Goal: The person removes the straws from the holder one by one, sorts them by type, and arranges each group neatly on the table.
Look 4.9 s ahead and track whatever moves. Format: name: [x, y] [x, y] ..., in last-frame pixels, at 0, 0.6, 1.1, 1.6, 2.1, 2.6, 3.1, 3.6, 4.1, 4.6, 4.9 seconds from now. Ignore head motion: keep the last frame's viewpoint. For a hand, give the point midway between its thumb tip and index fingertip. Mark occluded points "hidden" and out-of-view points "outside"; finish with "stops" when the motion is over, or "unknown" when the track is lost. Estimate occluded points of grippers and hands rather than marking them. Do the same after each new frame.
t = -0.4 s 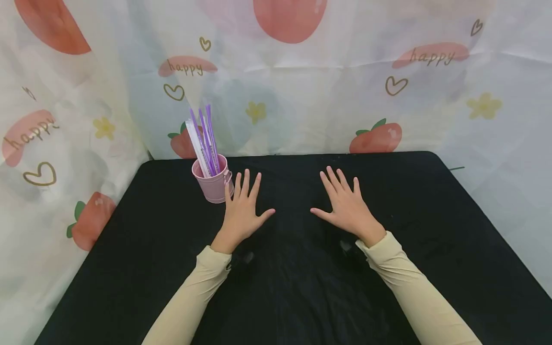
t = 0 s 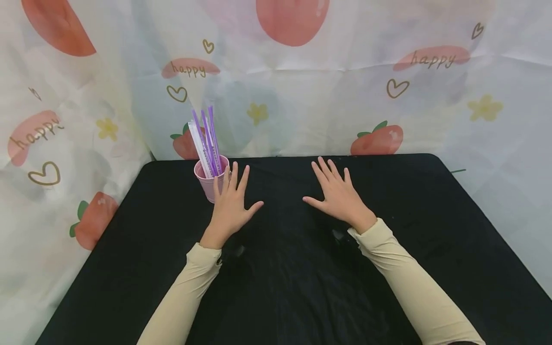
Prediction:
purple straw in clear wrapper: hidden hidden hidden hidden [215, 140] [213, 141] [216, 132] [225, 104] [266, 127] [299, 171] [312, 184]
left hand: [265, 185] [232, 167] [212, 165] [208, 168] [211, 170] stops
right hand: [317, 181] [279, 153] [249, 144] [233, 145] [229, 152] [226, 152] [227, 139] [236, 109] [278, 131] [312, 169] [323, 181]

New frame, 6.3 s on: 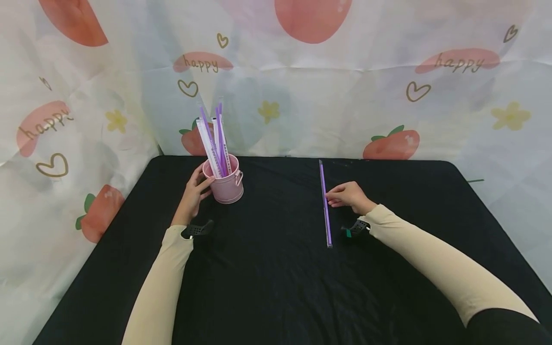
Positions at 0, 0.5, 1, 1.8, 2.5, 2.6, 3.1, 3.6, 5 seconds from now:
white paper-wrapped straw: [223, 142] [223, 142] [223, 142] [223, 142] [224, 145] [224, 145] [226, 140] [228, 122] [336, 157]
right hand: [336, 195] [334, 176] [305, 155] [242, 143] [235, 150] [235, 151] [236, 145] [237, 123] [342, 148]

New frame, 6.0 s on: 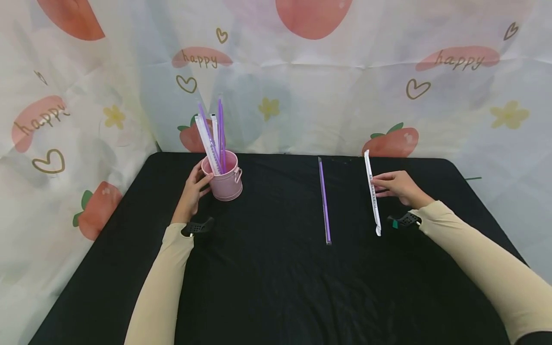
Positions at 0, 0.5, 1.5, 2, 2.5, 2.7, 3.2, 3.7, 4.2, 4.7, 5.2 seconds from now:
white paper-wrapped straw: [373, 193] [371, 200] [368, 203] stops
purple bendy straw: [223, 137] [223, 137] [223, 137] [223, 137] [223, 137] [223, 137] [223, 137] [223, 137] [222, 139] [222, 134] [223, 119]
right hand: [378, 182] [376, 189] [375, 192] [380, 176] [365, 134] [335, 126] [266, 134] [237, 141] [233, 148] [232, 142] [233, 122]

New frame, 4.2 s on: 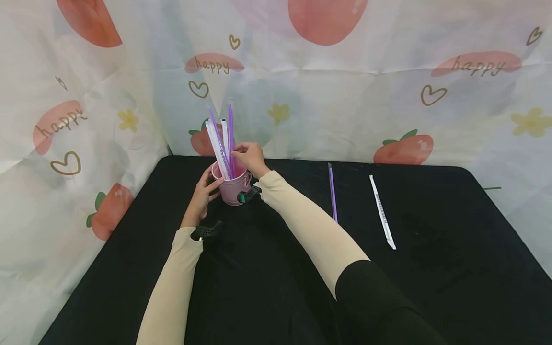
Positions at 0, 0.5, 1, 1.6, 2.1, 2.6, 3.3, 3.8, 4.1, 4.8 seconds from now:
purple bendy straw: [232, 143] [232, 138] [234, 124] [256, 93] [301, 132] [325, 178] [326, 204] stops
right hand: [242, 152] [242, 146] [243, 127] [265, 96] [309, 129] [333, 170] [334, 195] stops

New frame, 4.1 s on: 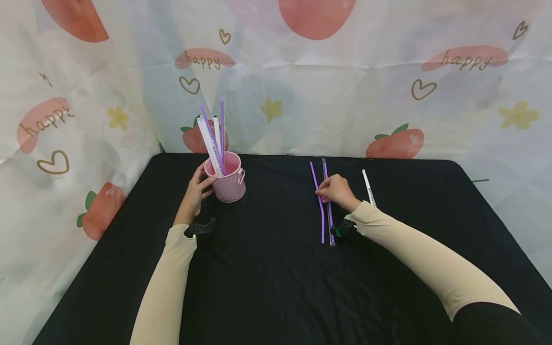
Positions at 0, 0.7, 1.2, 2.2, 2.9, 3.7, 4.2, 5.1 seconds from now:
white paper-wrapped straw: [210, 147] [210, 147] [210, 147] [210, 147] [210, 147] [205, 147] [207, 146] [196, 153]
right hand: [327, 192] [328, 192] [329, 188] [281, 153] [233, 151] [221, 158] [221, 161] [217, 163]

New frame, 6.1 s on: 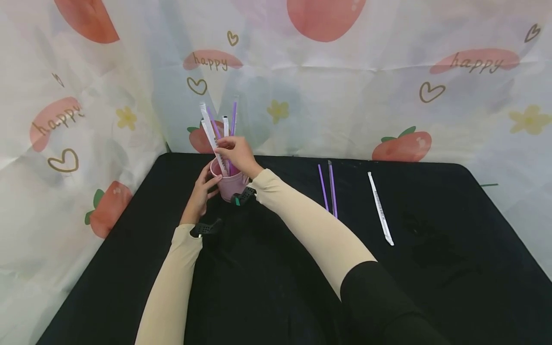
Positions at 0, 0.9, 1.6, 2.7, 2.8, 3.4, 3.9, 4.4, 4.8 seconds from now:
white paper-wrapped straw: [214, 141] [230, 109] [270, 159] [393, 201] [396, 203] [395, 210] stops
right hand: [226, 147] [239, 116] [279, 162] [398, 195] [400, 196] [400, 203] [398, 202] [398, 202] [402, 200]

